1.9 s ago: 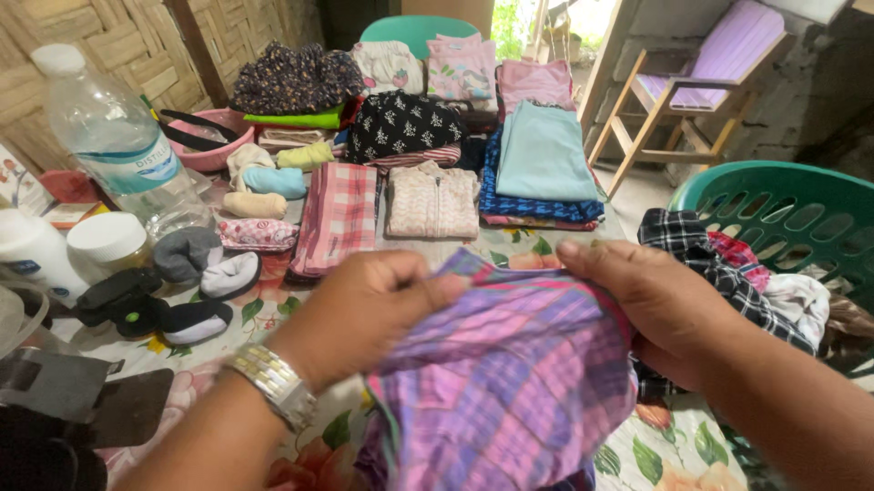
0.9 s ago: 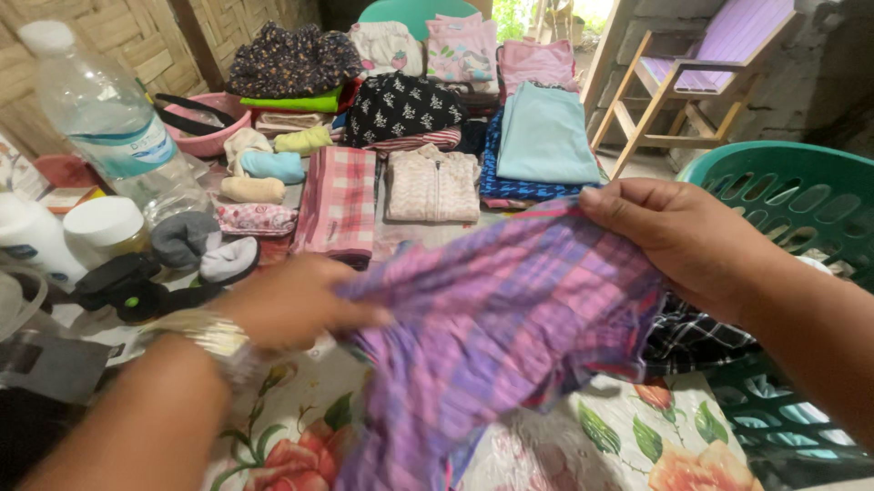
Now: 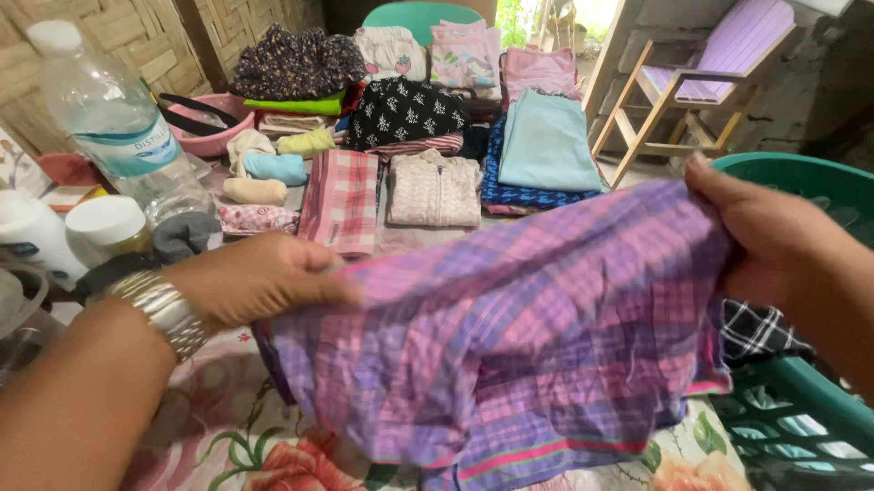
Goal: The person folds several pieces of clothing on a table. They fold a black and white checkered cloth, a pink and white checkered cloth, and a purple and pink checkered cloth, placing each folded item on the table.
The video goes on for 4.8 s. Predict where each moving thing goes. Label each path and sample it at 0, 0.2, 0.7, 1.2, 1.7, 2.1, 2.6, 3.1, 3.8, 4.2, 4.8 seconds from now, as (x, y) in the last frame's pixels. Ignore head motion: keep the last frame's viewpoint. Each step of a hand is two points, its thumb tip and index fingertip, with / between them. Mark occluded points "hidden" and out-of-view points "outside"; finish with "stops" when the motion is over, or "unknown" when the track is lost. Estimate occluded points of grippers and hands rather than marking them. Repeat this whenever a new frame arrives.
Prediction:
purple and pink checkered cloth: (508, 334) (497, 253) (429, 396) (423, 410) (427, 363) (420, 380) (449, 343) (481, 351) (480, 338) (475, 315) (475, 305)
left hand: (366, 291)/(360, 303) (280, 175)/(291, 151) outside/(238, 481) (262, 393)/(250, 364) (211, 351)/(227, 359) (198, 371)/(192, 378) (200, 366)/(192, 373) (208, 384)/(189, 375) (548, 244)/(519, 238) (370, 248)/(325, 261) (272, 165)/(261, 190)
right hand: (694, 164)/(660, 198) (713, 105)/(683, 120) (598, 472)/(589, 474) (572, 376)/(596, 344) (651, 259)/(638, 264) (646, 267)/(636, 240) (732, 201)/(718, 207) (767, 171)/(751, 178) (571, 185)/(564, 196) (703, 155)/(693, 166) (723, 139)/(716, 148)

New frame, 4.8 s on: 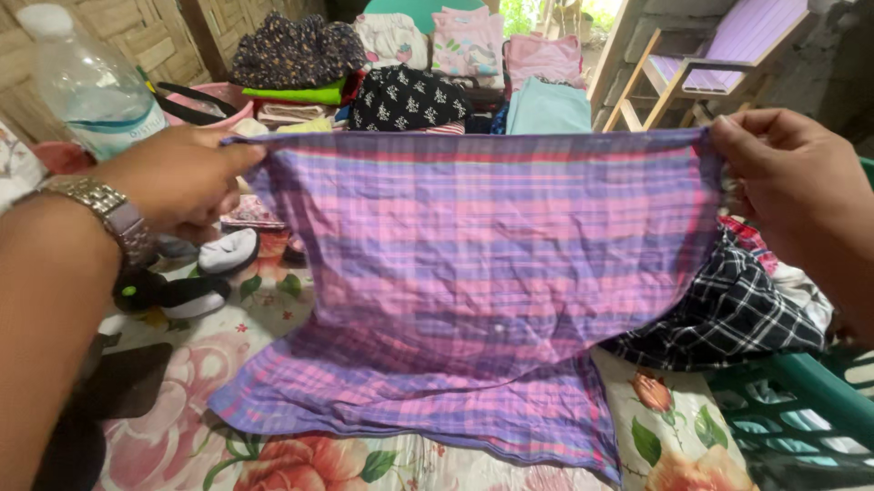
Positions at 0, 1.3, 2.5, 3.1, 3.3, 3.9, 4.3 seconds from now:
purple and pink checkered cloth: (471, 293) (395, 382) (421, 392) (313, 384) (419, 380) (483, 328) (487, 332)
left hand: (266, 150)/(256, 176) (223, 313)/(244, 318) outside/(252, 459) (480, 339)/(486, 304) (520, 255)/(525, 225) (586, 139)/(572, 140) (610, 134)/(584, 129)
right hand: (726, 124)/(719, 135) (577, 335)/(560, 346) (610, 369)/(627, 368) (539, 298)/(538, 286) (554, 264)/(538, 250) (631, 124)/(611, 118) (633, 123)/(594, 145)

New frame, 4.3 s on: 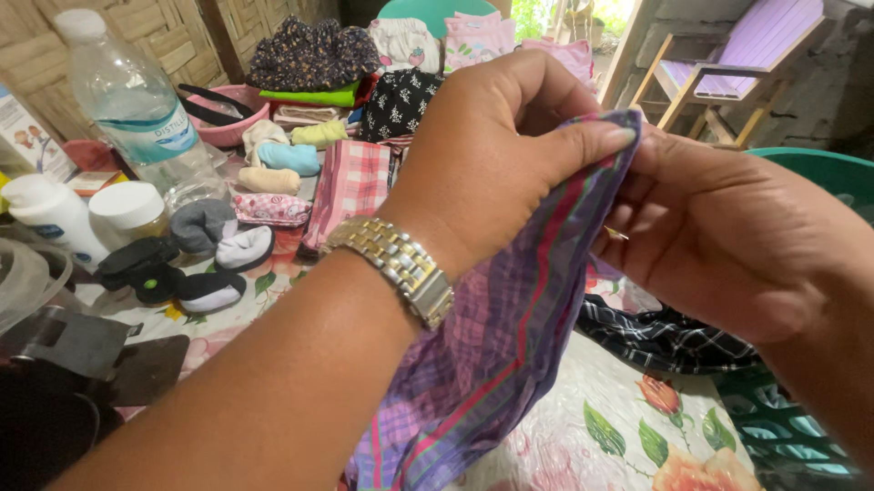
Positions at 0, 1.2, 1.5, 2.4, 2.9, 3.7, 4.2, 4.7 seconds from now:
purple and pink checkered cloth: (492, 327) (525, 291) (626, 269) (585, 319) (575, 323) (571, 322) (555, 319) (586, 357)
left hand: (616, 136)/(591, 131) (431, 177)/(434, 243) (636, 383)/(621, 365) (510, 331)/(477, 336) (527, 321)/(526, 306) (542, 262)/(518, 265) (469, 236)/(449, 245) (564, 267)/(543, 249)
right hand: (638, 127)/(600, 149) (656, 125)/(636, 130) (672, 71)/(665, 69) (632, 129)/(627, 126) (606, 138)/(597, 134) (620, 106)/(614, 98) (638, 122)/(624, 117) (606, 147)/(594, 138)

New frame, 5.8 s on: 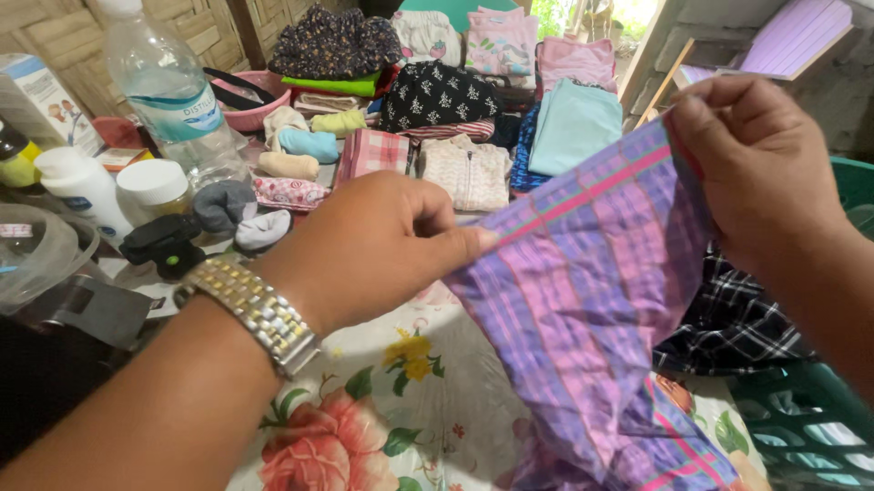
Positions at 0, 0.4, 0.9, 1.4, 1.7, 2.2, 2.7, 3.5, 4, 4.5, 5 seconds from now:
purple and pink checkered cloth: (594, 300) (554, 288) (483, 293) (433, 299) (402, 347) (402, 367) (391, 390) (395, 388) (403, 343) stops
left hand: (478, 250)/(433, 272) (416, 249)/(396, 240) (478, 107)/(472, 135) (306, 57)/(313, 88) (240, 203)/(233, 227) (259, 263)/(250, 278) (230, 310)/(217, 305) (228, 309)/(216, 312) (228, 270)/(224, 273) (220, 266)/(216, 267) (220, 268)/(220, 267)
right hand: (689, 104)/(684, 105) (649, 118)/(644, 119) (552, 165)/(546, 170) (559, 292)/(553, 285) (594, 280)/(598, 274) (546, 306)/(555, 315) (534, 313)/(542, 315) (532, 293)/(555, 296) (576, 252)/(584, 239) (583, 240)/(577, 246) (584, 234)/(569, 236)

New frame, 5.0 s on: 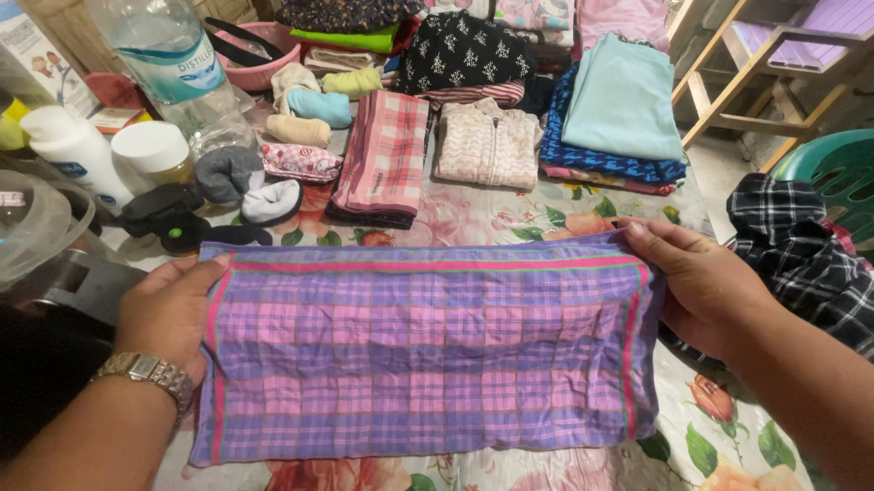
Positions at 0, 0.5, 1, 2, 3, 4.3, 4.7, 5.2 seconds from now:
purple and pink checkered cloth: (426, 349) (414, 359) (420, 376) (425, 376) (426, 372) (462, 289) (497, 292) (483, 288)
left hand: (222, 260)/(222, 258) (230, 264)/(229, 265) (246, 293)/(229, 295) (253, 304)/(242, 308) (241, 292)/(237, 283) (227, 189)/(226, 196) (260, 187)/(253, 192) (273, 172)/(281, 186)
right hand: (639, 230)/(619, 230) (615, 256)/(609, 270) (591, 285)/(609, 276) (597, 277)/(602, 278) (596, 265)/(602, 271) (720, 174)/(706, 183) (746, 183)/(732, 194) (727, 184)/(709, 196)

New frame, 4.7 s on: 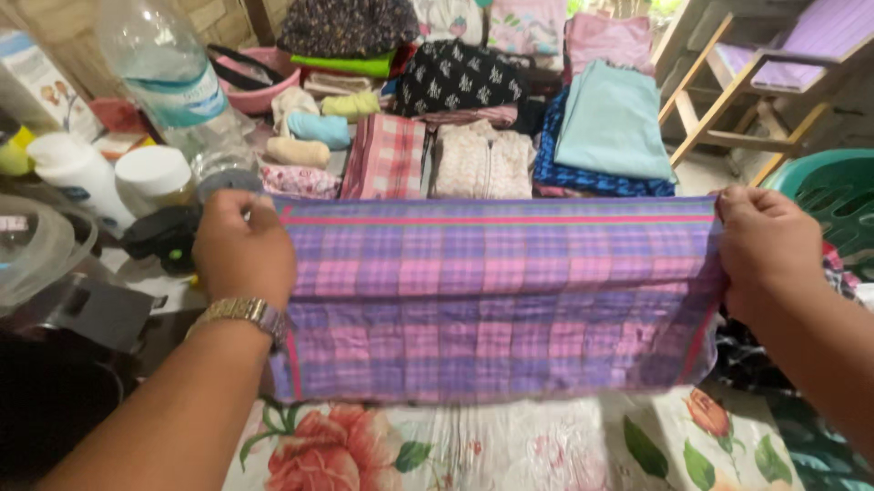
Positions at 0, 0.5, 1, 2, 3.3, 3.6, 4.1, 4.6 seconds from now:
purple and pink checkered cloth: (492, 297) (479, 294) (482, 340) (510, 331) (485, 319) (472, 301) (440, 285) (437, 300)
left hand: (263, 204)/(256, 209) (274, 190)/(282, 202) (280, 244)/(276, 246) (547, 207)/(533, 191) (407, 227)/(419, 230) (384, 203)/(397, 200) (382, 173)/(402, 179) (370, 178)/(364, 205)
right hand: (725, 185)/(712, 196) (706, 187)/(691, 199) (680, 225)/(673, 233) (627, 198)/(594, 152) (608, 296)/(607, 277) (597, 278)/(601, 234) (561, 303)/(550, 282) (557, 332)/(565, 324)

